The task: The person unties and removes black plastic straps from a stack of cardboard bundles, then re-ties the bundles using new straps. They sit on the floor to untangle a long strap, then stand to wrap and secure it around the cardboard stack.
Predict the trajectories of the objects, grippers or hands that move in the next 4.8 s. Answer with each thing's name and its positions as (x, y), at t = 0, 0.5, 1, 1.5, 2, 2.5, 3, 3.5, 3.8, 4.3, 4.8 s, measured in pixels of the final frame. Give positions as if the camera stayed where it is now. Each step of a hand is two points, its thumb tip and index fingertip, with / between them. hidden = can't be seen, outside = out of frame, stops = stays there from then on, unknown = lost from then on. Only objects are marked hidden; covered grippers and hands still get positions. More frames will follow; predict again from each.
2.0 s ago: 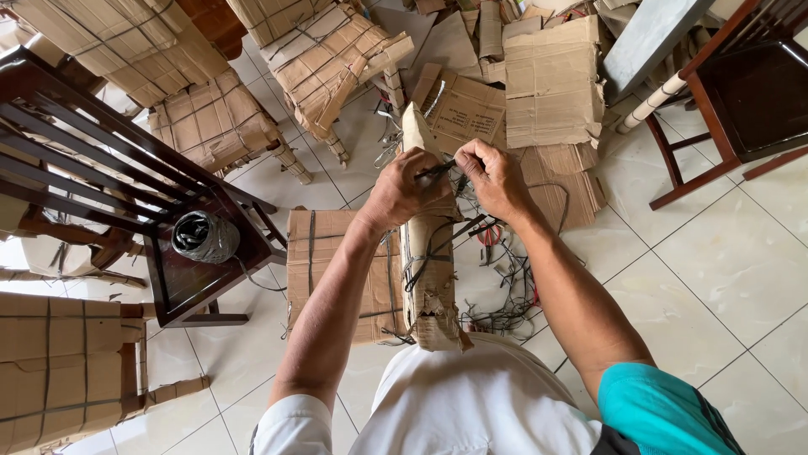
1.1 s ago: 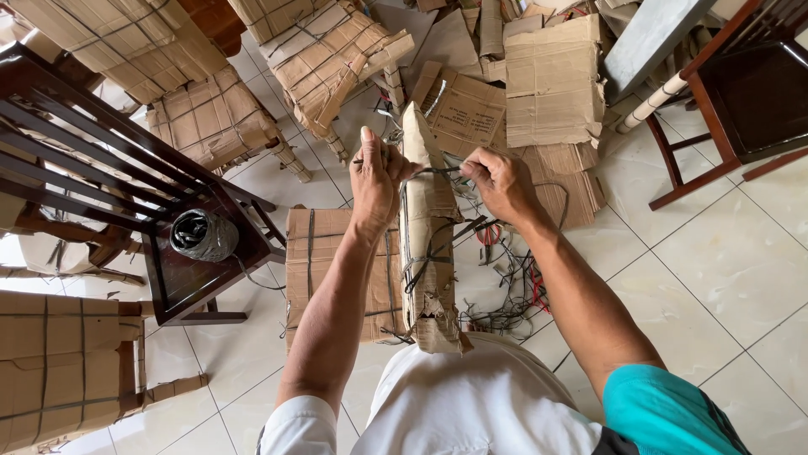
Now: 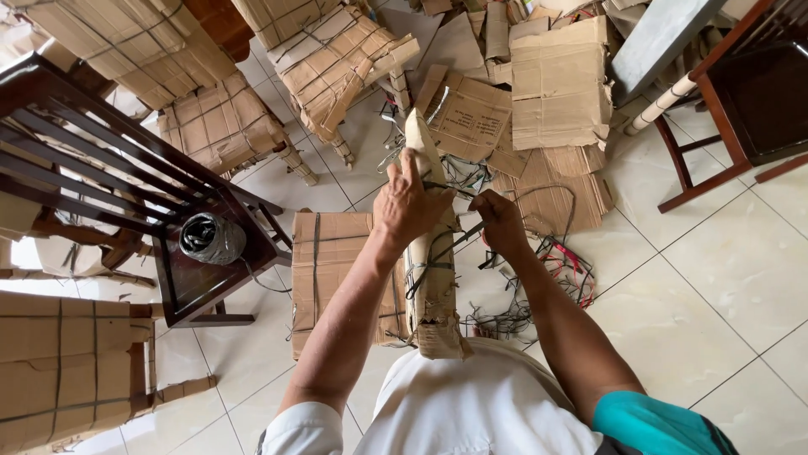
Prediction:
black plastic strap: (452, 191) (452, 193) (447, 184) (441, 191) (435, 192) (434, 195) (434, 198) (439, 191) (454, 199) (473, 186) (482, 170)
left hand: (446, 194)/(409, 150) (428, 197)/(406, 160) (430, 194)/(407, 159) (440, 202)/(412, 166) (436, 195)/(415, 165) (428, 201)/(415, 194) (422, 212)/(414, 211) (425, 198)/(427, 209) (455, 172)/(457, 184) (463, 189)/(470, 179) (464, 186)/(467, 186)
right hand: (475, 196)/(469, 210) (474, 198)/(466, 209) (505, 148)/(500, 171) (478, 150)/(484, 172) (476, 152)/(479, 172) (476, 154)/(479, 174) (475, 161)/(482, 182) (483, 161)/(486, 185) (489, 165)/(488, 191) (524, 159)/(510, 184) (535, 140)/(533, 132)

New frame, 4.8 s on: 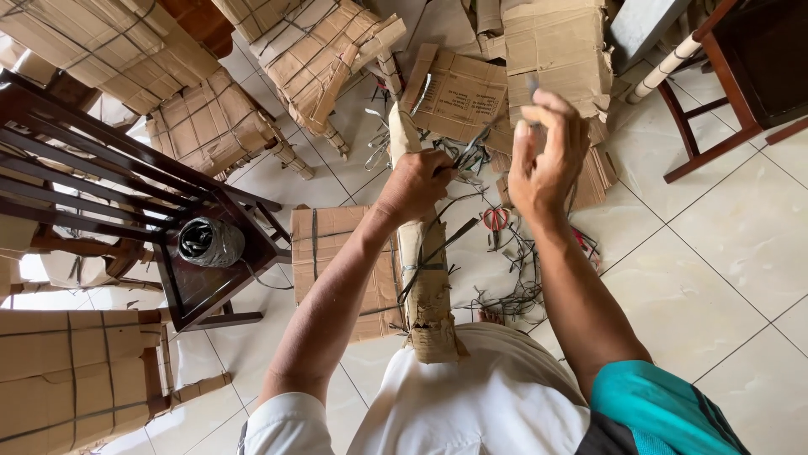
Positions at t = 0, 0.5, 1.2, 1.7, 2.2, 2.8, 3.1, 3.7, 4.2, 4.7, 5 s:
black plastic strap: (465, 157) (453, 152) (432, 145) (438, 155) (430, 179) (429, 180) (427, 180) (426, 181) (390, 182) stops
left hand: (449, 174)/(452, 173) (449, 171)/(453, 172) (435, 166)/(429, 146) (429, 183)/(434, 148) (424, 174)/(428, 163) (420, 183)/(417, 182) (414, 188)/(414, 187) (407, 166)/(413, 183) (372, 203)/(372, 202) (373, 265)/(376, 259) (378, 274)/(375, 260)
right hand: (516, 123)/(513, 113) (459, 168)/(454, 166) (443, 175)/(448, 147) (443, 163)/(446, 157) (439, 174)/(433, 177) (446, 169)/(445, 176) (450, 173)/(449, 185) (462, 144)/(462, 166) (458, 184)/(453, 207) (483, 283)/(483, 294) (528, 328)/(526, 337)

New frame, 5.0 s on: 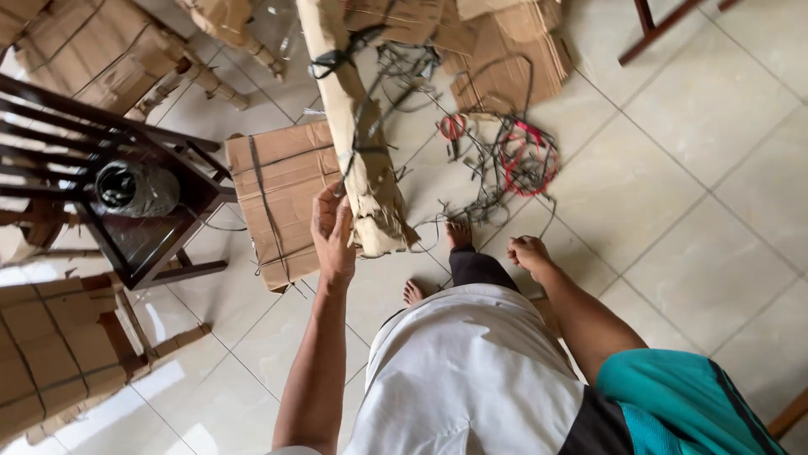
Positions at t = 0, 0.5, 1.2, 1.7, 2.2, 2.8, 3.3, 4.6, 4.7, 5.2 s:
black plastic strap: (333, 59) (333, 59) (333, 59) (333, 59) (333, 59) (333, 59) (333, 59) (390, 44) (389, 40) (388, 23)
red-handled scissors: (452, 131) (452, 131) (452, 131) (452, 131) (452, 131) (460, 156) (488, 123) (525, 70) (512, 76) (460, 69)
left hand: (347, 199)/(342, 186) (361, 250)/(365, 250) (426, 284)/(422, 288) (456, 254)/(444, 255) (446, 207)/(432, 214) (428, 194)/(418, 199) (457, 193)/(446, 198) (345, 87)/(351, 81) (344, 83)/(351, 80) (359, 69)/(359, 72)
right hand: (508, 242)/(507, 251) (523, 284)/(527, 284) (553, 222)/(551, 224) (540, 192)/(543, 194) (486, 176)/(480, 178) (462, 174)/(453, 168) (477, 163)/(481, 168) (481, 141)/(480, 142) (469, 140)/(469, 140) (430, 121)/(431, 121)

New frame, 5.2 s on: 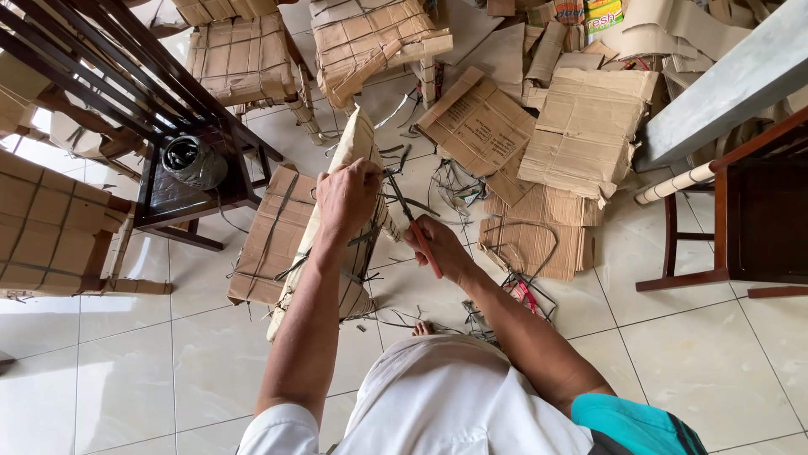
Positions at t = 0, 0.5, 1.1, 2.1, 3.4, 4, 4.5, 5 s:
cardboard-wrapped chair: (307, 238) (307, 238) (307, 238) (306, 216) (329, 184) (340, 185) stops
black plastic strap: (384, 176) (385, 179) (344, 94) stops
red-handled scissors: (414, 227) (411, 215) (446, 233) (496, 328) (481, 333) (445, 327) (442, 307) (446, 299)
left hand: (376, 177)/(376, 179) (376, 180)/(379, 179) (365, 179)/(353, 158) (293, 280)/(247, 276) (361, 208)/(308, 190) (410, 291)/(399, 287) (430, 305)/(432, 309) (432, 292)/(432, 303)
right hand: (403, 239)/(408, 239) (397, 218)/(405, 229) (432, 231)/(437, 233) (496, 321)/(495, 334) (477, 328)/(480, 335) (434, 332)/(440, 333) (432, 327)/(435, 321) (436, 328)/(436, 317)

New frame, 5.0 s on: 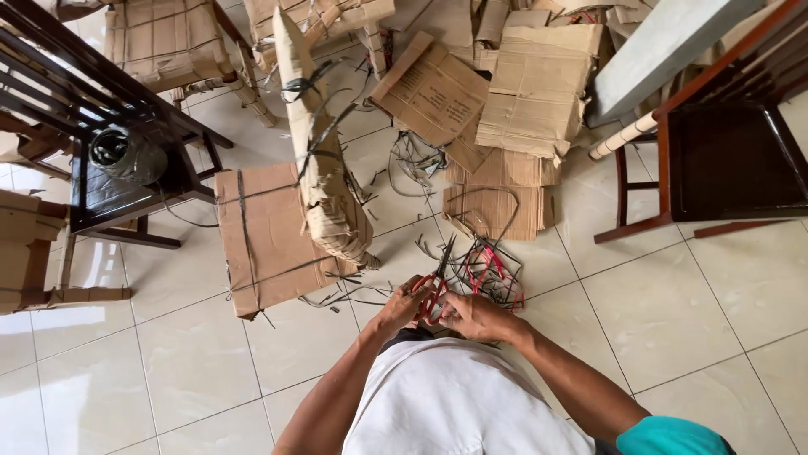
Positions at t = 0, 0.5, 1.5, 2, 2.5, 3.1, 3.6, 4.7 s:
cardboard-wrapped chair: (309, 190) (309, 190) (309, 190) (309, 190) (309, 190) (336, 187) (327, 174) (282, 252)
red-handled scissors: (437, 281) (437, 296) (541, 122) (511, 103) stops
left hand: (434, 281)/(434, 292) (442, 285)/(439, 285) (442, 268)/(438, 265) (422, 271)/(415, 275) (358, 279)/(353, 282) (354, 289)/(310, 262) (376, 247)/(320, 230) (250, 359)/(208, 377)
right hand: (445, 317)/(441, 305) (466, 267)/(464, 265) (563, 117)/(556, 115) (482, 186)/(474, 184) (404, 177)/(397, 161) (310, 195)/(346, 142) (363, 44)/(355, 49) (278, 94)/(264, 118)

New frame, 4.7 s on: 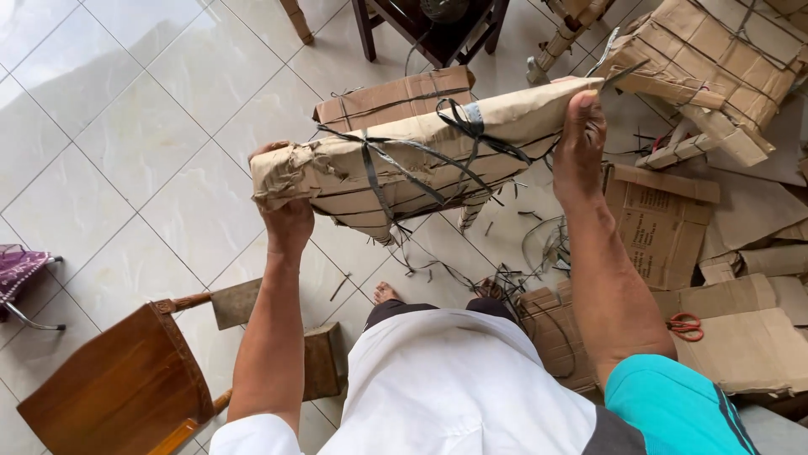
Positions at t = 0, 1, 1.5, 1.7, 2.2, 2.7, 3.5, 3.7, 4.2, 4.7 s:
cardboard-wrapped chair: (417, 152) (289, 174) (287, 176) (280, 162) (288, 134) (289, 118) (382, 105) (407, 97) (460, 16) (505, 27)
left hand: (306, 187)/(278, 155) (115, 142)/(113, 133) (215, 157)/(162, 165) (213, 149)/(164, 147) (201, 98)/(164, 68) (210, 71)/(189, 30) (334, 0)/outside outside outside outside
right hand: (591, 92)/(553, 84) (312, 247)/(330, 217) (302, 253)/(321, 213) (302, 235)/(323, 208) (245, 209)/(276, 188) (213, 197)/(250, 185) (284, 143)/(321, 150) (305, 127)/(335, 142) (313, 25)/(376, 9) (308, 25)/outside

